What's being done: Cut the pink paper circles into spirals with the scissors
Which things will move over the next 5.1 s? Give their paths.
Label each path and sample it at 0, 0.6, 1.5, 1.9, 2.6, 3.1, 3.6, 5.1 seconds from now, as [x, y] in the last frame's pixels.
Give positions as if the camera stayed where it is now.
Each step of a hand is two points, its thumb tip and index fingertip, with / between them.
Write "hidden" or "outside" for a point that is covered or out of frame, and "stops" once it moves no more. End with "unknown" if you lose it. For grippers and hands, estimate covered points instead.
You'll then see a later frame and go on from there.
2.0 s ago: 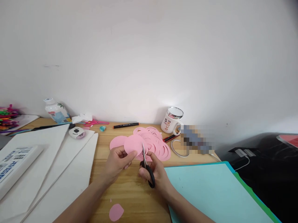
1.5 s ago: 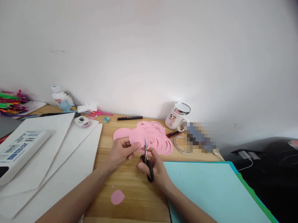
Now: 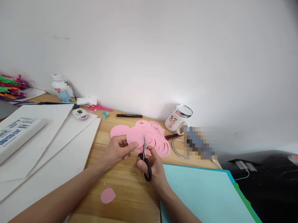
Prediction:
left hand: [139, 144]/[132, 149] [141, 145]/[135, 157] [141, 149]/[131, 160] [140, 145]/[131, 156] [141, 147]/[131, 160] [140, 146]/[130, 158] [138, 142]/[130, 153] [140, 145]/[130, 154]

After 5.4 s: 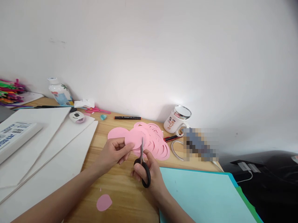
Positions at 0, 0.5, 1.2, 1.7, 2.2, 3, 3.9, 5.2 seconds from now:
left hand: [134, 145]/[126, 155] [137, 147]/[132, 159] [138, 149]/[125, 166] [135, 148]/[127, 161] [136, 147]/[130, 160] [136, 148]/[129, 161] [138, 148]/[134, 162] [137, 149]/[130, 163]
right hand: [133, 163]/[138, 153] [131, 166]/[135, 157] [132, 168]/[138, 159] [131, 167]/[135, 156] [130, 168]/[133, 158] [133, 166]/[138, 159] [131, 170]/[138, 158] [130, 172]/[136, 156]

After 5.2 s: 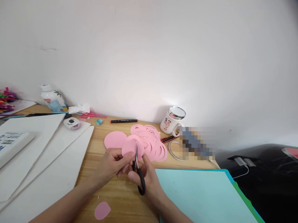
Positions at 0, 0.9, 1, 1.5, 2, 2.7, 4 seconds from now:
left hand: [134, 153]/[127, 168] [133, 151]/[128, 165] [133, 152]/[130, 166] [135, 153]/[130, 168] [129, 147]/[128, 161] [135, 154]/[131, 170] [133, 152]/[126, 168]

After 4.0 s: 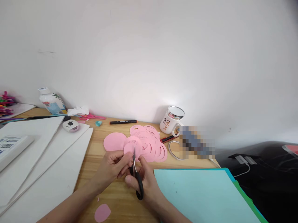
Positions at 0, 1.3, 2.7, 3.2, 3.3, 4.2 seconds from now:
black-handled scissors: [136, 173] [137, 171] [137, 172] [137, 170] [137, 169] [153, 157]
pink paper circle: [132, 148] [133, 149] [133, 151] [132, 151] [132, 152] [127, 159]
left hand: [132, 153]/[125, 170] [131, 154]/[128, 170] [132, 155]/[122, 170] [130, 154]/[119, 170] [129, 153]/[119, 169] [126, 154]/[126, 148]
right hand: [124, 181]/[131, 164] [127, 181]/[134, 165] [127, 181]/[132, 162] [128, 175]/[129, 159] [128, 173]/[129, 159] [147, 152]/[147, 149]

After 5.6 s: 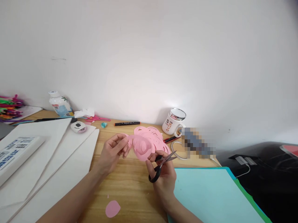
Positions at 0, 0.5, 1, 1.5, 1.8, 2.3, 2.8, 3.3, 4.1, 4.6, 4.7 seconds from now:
black-handled scissors: [160, 166] [158, 167] [157, 158] [160, 158] [158, 158] [153, 159] [146, 162] [141, 165] [139, 164] [137, 162] [137, 162]
pink paper circle: [142, 147] [144, 147] [144, 148] [148, 144] stops
left hand: [128, 139]/[127, 141] [134, 142]/[132, 145] [140, 149]/[139, 135] [140, 154]/[145, 145] [129, 147]/[128, 137] [127, 148]/[125, 144] stops
right hand: [149, 161]/[155, 155] [148, 163]/[155, 155] [149, 156]/[154, 149] [153, 155]/[159, 147] [149, 156]/[154, 150] [144, 158]/[148, 153] [140, 161]/[139, 159] [139, 161]/[133, 165] [141, 158]/[131, 165] [140, 154]/[131, 162] [140, 154]/[131, 162]

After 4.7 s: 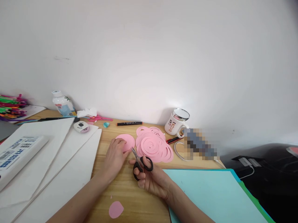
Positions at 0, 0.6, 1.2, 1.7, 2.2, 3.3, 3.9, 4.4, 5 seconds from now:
black-handled scissors: [140, 162] [140, 161] [142, 176] [147, 169] stops
pink paper circle: [126, 141] [127, 141] [131, 141] hidden [142, 145] [142, 144] [144, 145] stops
left hand: [128, 149]/[128, 145] [126, 148]/[127, 146] [126, 137]/[126, 138] [136, 144]/[134, 145] [141, 151]/[138, 164] [144, 154]/[140, 165] [146, 156]/[139, 167] [146, 156]/[142, 165] [146, 155]/[139, 166]
right hand: [143, 155]/[134, 163] [143, 153]/[133, 161] [142, 186]/[134, 178] [139, 176]/[139, 166] [138, 179]/[139, 168] [139, 173]/[142, 170] [142, 172]/[144, 167] [142, 173]/[143, 168] [140, 173]/[143, 170]

